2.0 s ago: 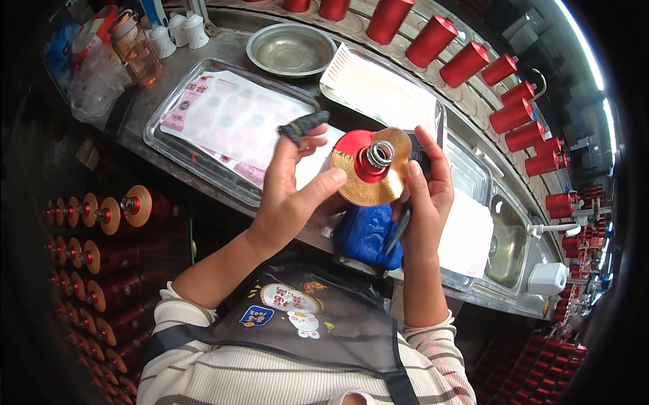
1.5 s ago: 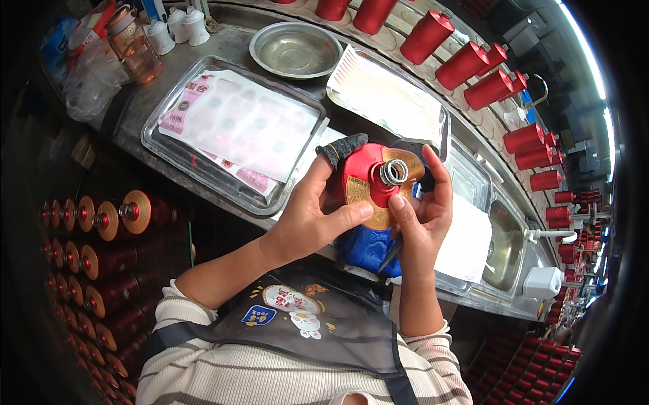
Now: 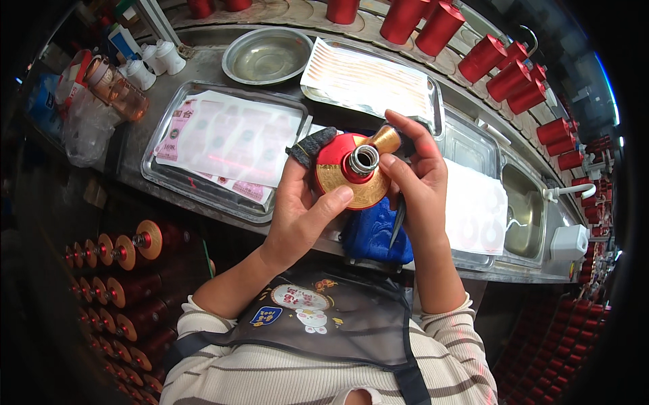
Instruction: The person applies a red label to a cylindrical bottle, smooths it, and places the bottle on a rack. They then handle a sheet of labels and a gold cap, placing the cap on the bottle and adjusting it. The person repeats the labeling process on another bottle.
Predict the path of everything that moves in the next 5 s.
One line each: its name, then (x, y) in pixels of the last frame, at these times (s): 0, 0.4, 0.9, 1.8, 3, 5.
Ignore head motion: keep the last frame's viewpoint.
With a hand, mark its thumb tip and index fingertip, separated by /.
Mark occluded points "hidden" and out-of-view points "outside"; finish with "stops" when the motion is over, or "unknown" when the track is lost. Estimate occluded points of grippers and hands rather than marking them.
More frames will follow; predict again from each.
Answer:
dark blue scraper: (396, 225) (398, 230) (398, 233) (395, 238) (391, 229) (415, 218)
left hand: (347, 190)/(331, 134) (348, 191)/(332, 134) (348, 194)/(334, 138) (356, 194)/(333, 136) (351, 223)/(340, 189) (354, 205)/(333, 159)
right hand: (386, 159)/(389, 117) (386, 170)/(394, 122) (381, 178)/(394, 122) (376, 187)/(391, 122) (370, 177)/(385, 118) (391, 149)/(390, 99)

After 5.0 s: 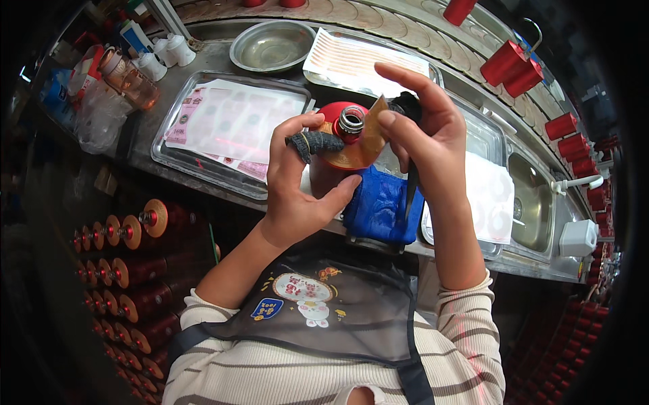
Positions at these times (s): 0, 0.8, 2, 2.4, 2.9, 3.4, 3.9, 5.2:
gold ring label: (357, 154) (356, 136) (356, 132) (354, 128) (351, 131) (357, 151) (349, 151) (349, 154)
dark blue scraper: (412, 187) (411, 177) (406, 178) (399, 177) (398, 177) (410, 190) (386, 203) (389, 193)
left hand: (352, 179)/(330, 131) (341, 157)/(325, 123) (331, 158)/(322, 143) (341, 157)/(325, 142) (320, 163)/(321, 141) (327, 190)/(330, 158) (341, 202)/(332, 184) (372, 180)/(330, 118)
right hand: (384, 117)/(382, 72) (378, 100)/(370, 69) (375, 103)/(370, 68) (369, 101)/(365, 68) (368, 102)/(364, 68) (391, 118)/(393, 80) (363, 150)/(392, 90) (369, 130)/(382, 82)

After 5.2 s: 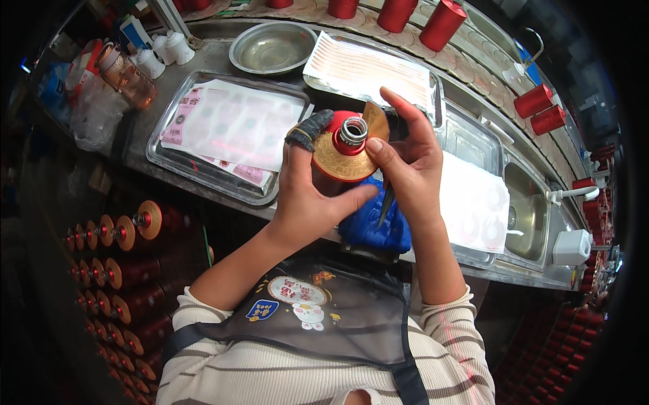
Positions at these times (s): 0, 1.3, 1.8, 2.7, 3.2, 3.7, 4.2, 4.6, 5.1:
dark blue scraper: (386, 205) (381, 212) (385, 207) (384, 210) (390, 221) (389, 218) (412, 168) (402, 153) (400, 146)
left hand: (369, 190)/(330, 126) (367, 195)/(327, 122) (352, 203)/(337, 122) (331, 167)/(337, 124) (344, 174)/(340, 124) (343, 176)/(339, 126) (343, 183)/(341, 123) (348, 194)/(344, 128) (353, 188)/(349, 129)
right hand: (369, 142)/(384, 92) (364, 157)/(379, 104) (370, 150)/(386, 103) (367, 147)/(368, 131) (370, 165)/(369, 141) (367, 159)/(369, 139) (437, 133)/(416, 131) (393, 144)/(400, 128) (393, 138)/(402, 123)

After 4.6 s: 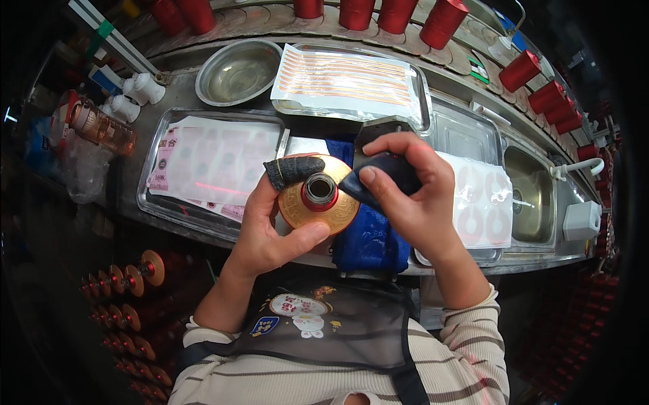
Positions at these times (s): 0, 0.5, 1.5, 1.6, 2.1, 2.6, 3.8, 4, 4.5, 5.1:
red cylindrical bottle: (318, 199) (319, 198) (325, 195) (327, 195) (329, 188) (335, 183) (330, 193) (340, 188) (328, 189) (324, 183)
gold ring label: (319, 214) (322, 213) (329, 204) (330, 203) (335, 195) (344, 191) (332, 195) (341, 192) (328, 178) (328, 190)
dark blue scraper: (377, 180) (373, 174) (361, 200) (355, 209) (323, 229) (329, 224) (353, 223) (359, 222) (349, 226) (338, 225)
left hand: (324, 234)/(313, 160) (327, 227)/(316, 162) (344, 230)/(320, 162) (349, 227)/(324, 162) (356, 211)/(311, 165) (367, 204)/(314, 158) (360, 229)/(295, 157) (372, 227)/(307, 151) (357, 215)/(308, 159) (355, 208)/(302, 160)
right hand: (366, 171)/(372, 152) (365, 166)/(373, 147) (373, 220)/(368, 220) (366, 233)/(360, 231) (341, 252)/(313, 249) (347, 242)/(326, 244) (346, 235)/(344, 225) (346, 233)/(346, 224) (342, 229)/(338, 222) (347, 238)/(341, 235)

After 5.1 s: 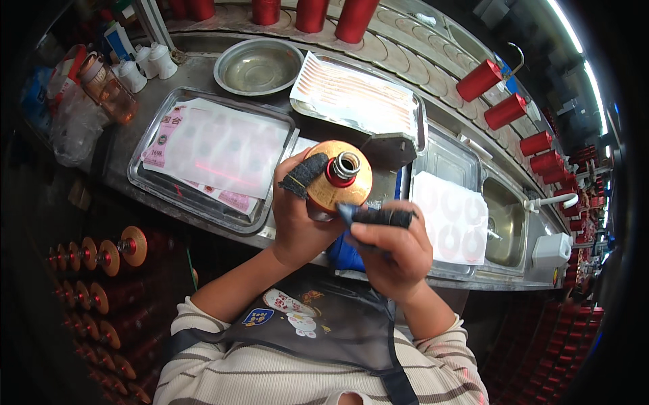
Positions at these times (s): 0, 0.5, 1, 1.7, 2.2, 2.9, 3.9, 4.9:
red cylindrical bottle: (334, 182) (332, 192) (334, 191) (336, 189) (331, 184) (376, 234) (379, 212) (374, 212)
dark blue scraper: (353, 217) (377, 149) (372, 138) (395, 182) (343, 220) (416, 267) hidden (457, 263)
white cover sheet: (451, 219) (451, 219) (451, 219) (451, 219) (451, 219) (451, 219) (449, 220) (470, 212)
left hand: (356, 210)/(318, 157) (341, 228)/(328, 157) (341, 235)/(320, 153) (348, 226)/(336, 177) (344, 225)/(297, 145) (403, 214)/(368, 185) (401, 202)/(364, 178) (391, 202)/(360, 176)
right hand: (356, 232)/(360, 223) (367, 138)/(374, 128) (361, 131)/(366, 119) (382, 186)/(385, 173) (343, 246)/(339, 240) (409, 240)/(412, 226) (403, 259)/(408, 245) (462, 231)/(482, 226)

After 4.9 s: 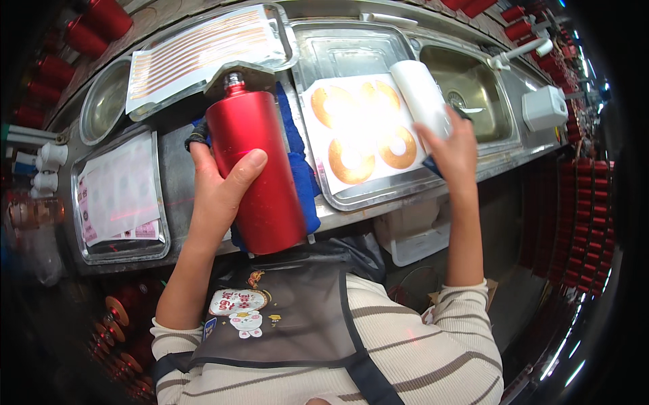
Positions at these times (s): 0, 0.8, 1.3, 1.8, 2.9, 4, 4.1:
red cylindrical bottle: (259, 169) (250, 163) (252, 163) (285, 167) (312, 162) (256, 173) (256, 173)
dark blue scraper: (433, 166) (477, 240) (387, 190) (331, 223) hidden (139, 160) (144, 148)
white cover sheet: (422, 99) (493, 211) hidden hidden hidden hidden hidden
white cover sheet: (120, 189) (120, 189) (120, 189) (120, 189) (120, 189) (85, 192) (84, 188)
pink printed label: (86, 211) (86, 211) (86, 211) (86, 211) (96, 193) (33, 224) (30, 223)
left hand: (261, 150)/(229, 135) (247, 140)/(226, 124) (241, 163)/(218, 130) (259, 173)/(242, 138) (87, 181)/(83, 178) (19, 193)/(12, 199) (11, 190)/(5, 196)
right hand: (421, 126)/(447, 110) (492, 231)/(492, 235) (349, 202)/(360, 142) (308, 235)/(301, 173) (325, 233)/(326, 169) (102, 152)/(90, 137) (104, 145)/(102, 138)

